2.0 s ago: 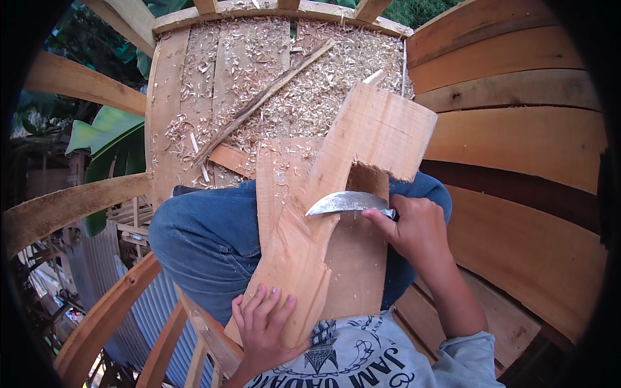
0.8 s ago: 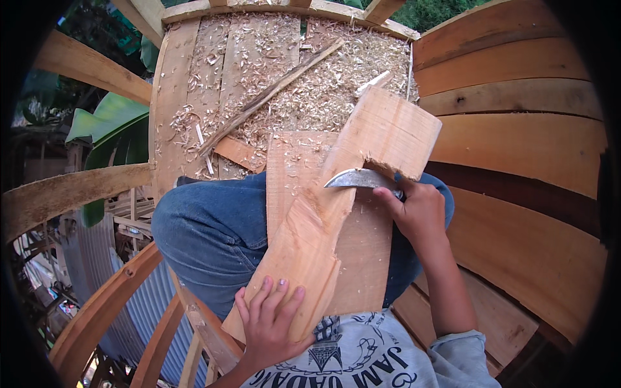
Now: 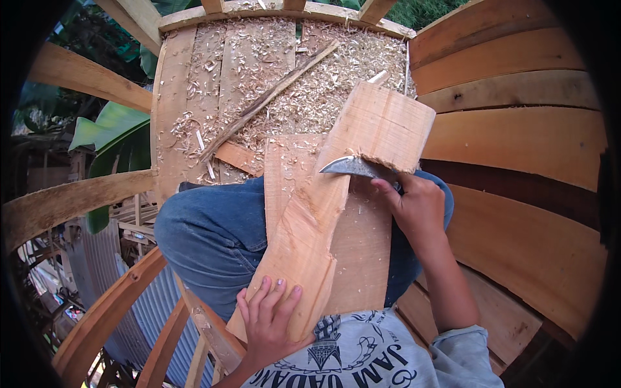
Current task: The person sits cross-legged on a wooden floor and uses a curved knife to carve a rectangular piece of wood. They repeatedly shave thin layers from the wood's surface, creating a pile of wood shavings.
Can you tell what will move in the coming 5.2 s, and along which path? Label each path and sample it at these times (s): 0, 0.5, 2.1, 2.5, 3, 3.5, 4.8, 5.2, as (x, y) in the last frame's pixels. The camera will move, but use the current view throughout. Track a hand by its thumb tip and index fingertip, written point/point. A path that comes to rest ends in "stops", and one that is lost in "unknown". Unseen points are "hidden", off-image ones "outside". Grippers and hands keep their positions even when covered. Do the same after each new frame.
curved knife with dark handle: (367, 169) (335, 208) (357, 206) (393, 186) (381, 197) (366, 212) (302, 189) (303, 174)
notched wooden workpiece: (318, 202) (310, 193) (312, 195) (321, 197) (318, 205) (308, 209) (279, 190) (274, 186)
left hand: (313, 332)/(299, 291) (299, 330)/(285, 290) (307, 319)/(299, 284) (322, 315)/(301, 282) (327, 316)/(287, 268) (285, 328)/(270, 281) (242, 308)/(231, 303) (235, 302)/(224, 299)
right hand: (371, 184)/(394, 184) (349, 241)/(352, 233) (371, 244)/(355, 231) (387, 229)/(386, 209) (382, 232)/(390, 221) (375, 234)/(380, 231) (315, 200)/(333, 223) (313, 186)/(331, 199)

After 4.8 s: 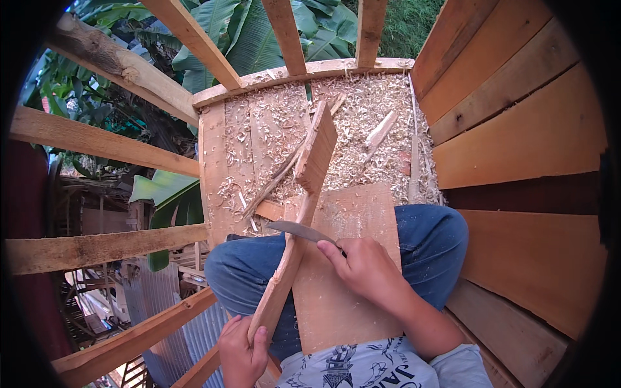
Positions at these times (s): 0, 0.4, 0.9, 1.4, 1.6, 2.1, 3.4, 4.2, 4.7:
curved knife with dark handle: (314, 236) (316, 224) (302, 232) (307, 227) (308, 225) (336, 196) (354, 259) (360, 245) (344, 268)
notched wooden workpiece: (297, 238) (294, 235) (290, 237) (290, 237) (291, 237) (286, 229) (331, 266) (336, 261) (339, 261)
left hand: (264, 327)/(258, 324) (258, 322)/(253, 321) (260, 324)/(255, 321) (260, 324)/(256, 322) (260, 324)/(256, 322) (261, 322)/(257, 320) (284, 349)/(277, 344) (294, 351)/(285, 352) (297, 352)/(289, 351)
right hand: (323, 244)/(346, 262) (321, 233)/(345, 242) (310, 242)/(332, 258) (311, 237)/(338, 247) (314, 233)/(340, 242) (339, 206)/(361, 223) (356, 271)/(380, 280) (363, 255)/(386, 263) (350, 280)/(376, 283)

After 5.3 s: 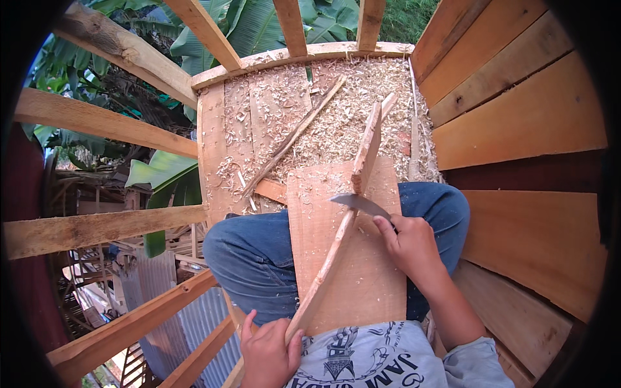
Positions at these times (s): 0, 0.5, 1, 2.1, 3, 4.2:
curved knife with dark handle: (371, 208) (362, 233) (353, 233) (356, 227) (385, 211) (430, 181)
notched wooden workpiece: (343, 235) (339, 239) (336, 241) (335, 242) (340, 228) (316, 249)
left hand: (298, 334)/(289, 334) (298, 332)/(289, 325) (294, 331)/(284, 324) (298, 331)/(287, 322) (297, 325)/(284, 324) (292, 343)/(281, 322)
right hand: (371, 224)/(391, 235) (367, 244)/(383, 257) (360, 245)/(376, 256) (363, 238)/(379, 249) (387, 222)/(400, 233) (428, 185)/(418, 208)

